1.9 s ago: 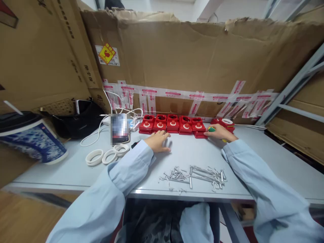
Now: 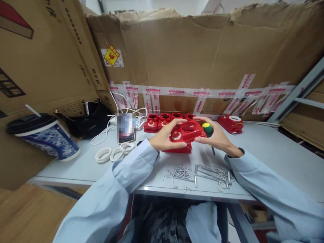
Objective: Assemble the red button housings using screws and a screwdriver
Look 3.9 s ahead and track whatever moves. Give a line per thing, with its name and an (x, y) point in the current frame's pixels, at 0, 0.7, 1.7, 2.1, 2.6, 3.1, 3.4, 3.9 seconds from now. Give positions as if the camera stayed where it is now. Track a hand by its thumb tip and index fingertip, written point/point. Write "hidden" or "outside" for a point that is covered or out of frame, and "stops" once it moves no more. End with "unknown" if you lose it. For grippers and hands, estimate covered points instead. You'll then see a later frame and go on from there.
green and yellow screwdriver: (208, 131) hidden (213, 136) (209, 137) stops
red housing cover: (186, 132) hidden (200, 132) (197, 133) (194, 134) (194, 132) stops
white plastic ring: (127, 146) hidden (178, 131) (181, 131) (185, 134) stops
left hand: (186, 146)/(189, 122) (145, 148)/(145, 135) (179, 140)/(184, 124) (189, 139)/(188, 120) (192, 148)/(189, 124) (191, 148)/(186, 123) stops

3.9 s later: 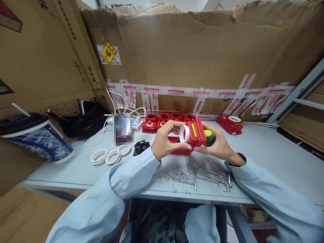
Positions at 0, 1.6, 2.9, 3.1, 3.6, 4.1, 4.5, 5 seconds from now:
red housing cover: (195, 133) (197, 134) (195, 137) (196, 140) stops
left hand: (192, 149)/(185, 125) (187, 137)/(183, 123) (190, 145)/(189, 123) (189, 151)/(191, 127) stops
right hand: (193, 150)/(193, 124) (198, 139)/(196, 127) (194, 146)/(193, 127) (196, 145)/(192, 132) (196, 146)/(194, 128) (197, 146)/(194, 127) (197, 147)/(194, 127) (197, 147)/(193, 129)

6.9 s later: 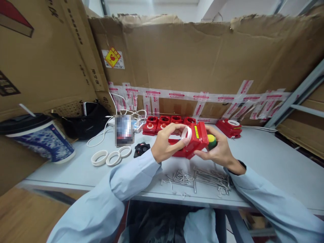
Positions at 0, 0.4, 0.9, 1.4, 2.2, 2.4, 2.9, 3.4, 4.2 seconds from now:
green and yellow screwdriver: (212, 142) (210, 144) (208, 148) (209, 148) (215, 143) (215, 143) (215, 144) (216, 144) hidden
red housing cover: (196, 138) (194, 139) (189, 141) (190, 140) (202, 138) (201, 138) (201, 138) (201, 139) (203, 141)
white plastic ring: (186, 136) (184, 135) (181, 137) (182, 137) (187, 135) (187, 135) (187, 135) (189, 136) (191, 131)
left hand: (189, 140)/(188, 128) (188, 132)/(185, 132) (186, 128)/(182, 138) (187, 129)/(184, 136) (191, 142)/(189, 125) (191, 142)/(189, 125) (192, 143)/(190, 125) (192, 148)/(195, 124) (190, 149)/(195, 123)
right hand: (192, 152)/(197, 128) (191, 149)/(198, 127) (195, 145)/(195, 129) (195, 145)/(196, 131) (194, 151)/(201, 126) (193, 151)/(200, 126) (193, 150)/(201, 127) (196, 151)/(199, 130) (206, 129)/(193, 132)

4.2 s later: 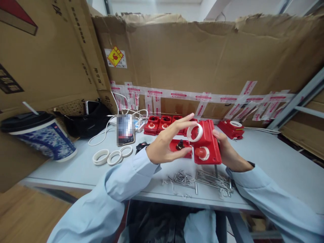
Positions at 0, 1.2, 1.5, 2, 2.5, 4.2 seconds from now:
green and yellow screwdriver: hidden (214, 154) (215, 152) (215, 151) (215, 146) hidden
red housing cover: (206, 142) (202, 145) (200, 146) (201, 146) (199, 143) (206, 150)
white plastic ring: (194, 132) (191, 136) (191, 137) (191, 138) (190, 136) (194, 143)
left hand: (192, 150)/(198, 124) (194, 150)/(198, 127) (189, 138)/(193, 127) (194, 152)/(202, 130) (194, 146)/(194, 122) (194, 153)/(201, 140)
right hand: (209, 130)/(196, 133) (205, 135)/(198, 145) (205, 141)/(202, 145) (205, 139)/(201, 144) (202, 142)/(202, 142) (205, 136)/(197, 148)

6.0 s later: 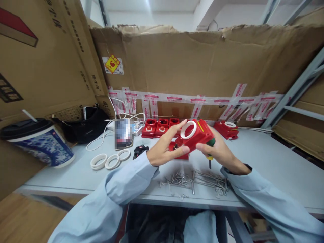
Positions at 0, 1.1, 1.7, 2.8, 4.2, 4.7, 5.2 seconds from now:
green and yellow screwdriver: (211, 146) (218, 129) stops
red housing cover: (195, 136) (200, 127) stops
white plastic ring: (188, 130) (199, 122) stops
black button module: (141, 150) (142, 150) (154, 146) (179, 144) stops
clear round lens: hidden hidden hidden hidden (145, 141) (151, 132) (178, 140)
left hand: (188, 148)/(188, 120) (147, 154)/(146, 149) (156, 152)/(158, 143) (179, 149)/(180, 139) (147, 144)/(146, 139) (156, 138)/(157, 133) (178, 144)/(182, 134)
right hand: (195, 144)/(192, 129) (200, 133)/(207, 119) stops

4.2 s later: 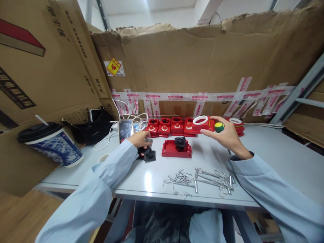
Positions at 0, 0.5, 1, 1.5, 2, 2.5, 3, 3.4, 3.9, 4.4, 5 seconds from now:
green and yellow screwdriver: (219, 127) (219, 127) (220, 127) (219, 127) (219, 127) (219, 128) (217, 129) (201, 134) (194, 143) stops
red housing cover: (200, 125) (201, 125) (201, 125) (200, 125) (200, 125) (200, 125) (191, 127) (181, 133) (179, 140) (179, 143) (179, 144)
white plastic ring: (200, 120) (200, 120) (201, 119) (200, 120) (200, 120) (200, 120) (196, 121) (182, 129) (181, 137) (181, 140) (181, 140)
clear round lens: (148, 141) (153, 132) (180, 139) stops
left hand: (150, 143)/(150, 139) (158, 138)/(160, 132) (180, 143)/(184, 132) (182, 145)/(184, 139) (182, 145)/(184, 139) (182, 145)/(185, 139) (178, 135)/(181, 122) (183, 144)/(185, 120) (180, 150)/(185, 132) (180, 154)/(185, 136) (180, 154)/(184, 137)
right hand: (201, 130)/(208, 118) (202, 130)/(208, 118) (202, 130)/(209, 118) (201, 130)/(208, 118) (201, 131)/(208, 118) (201, 131)/(208, 118) (197, 133)/(203, 118) (187, 143)/(189, 122) (184, 150)/(180, 140) stops

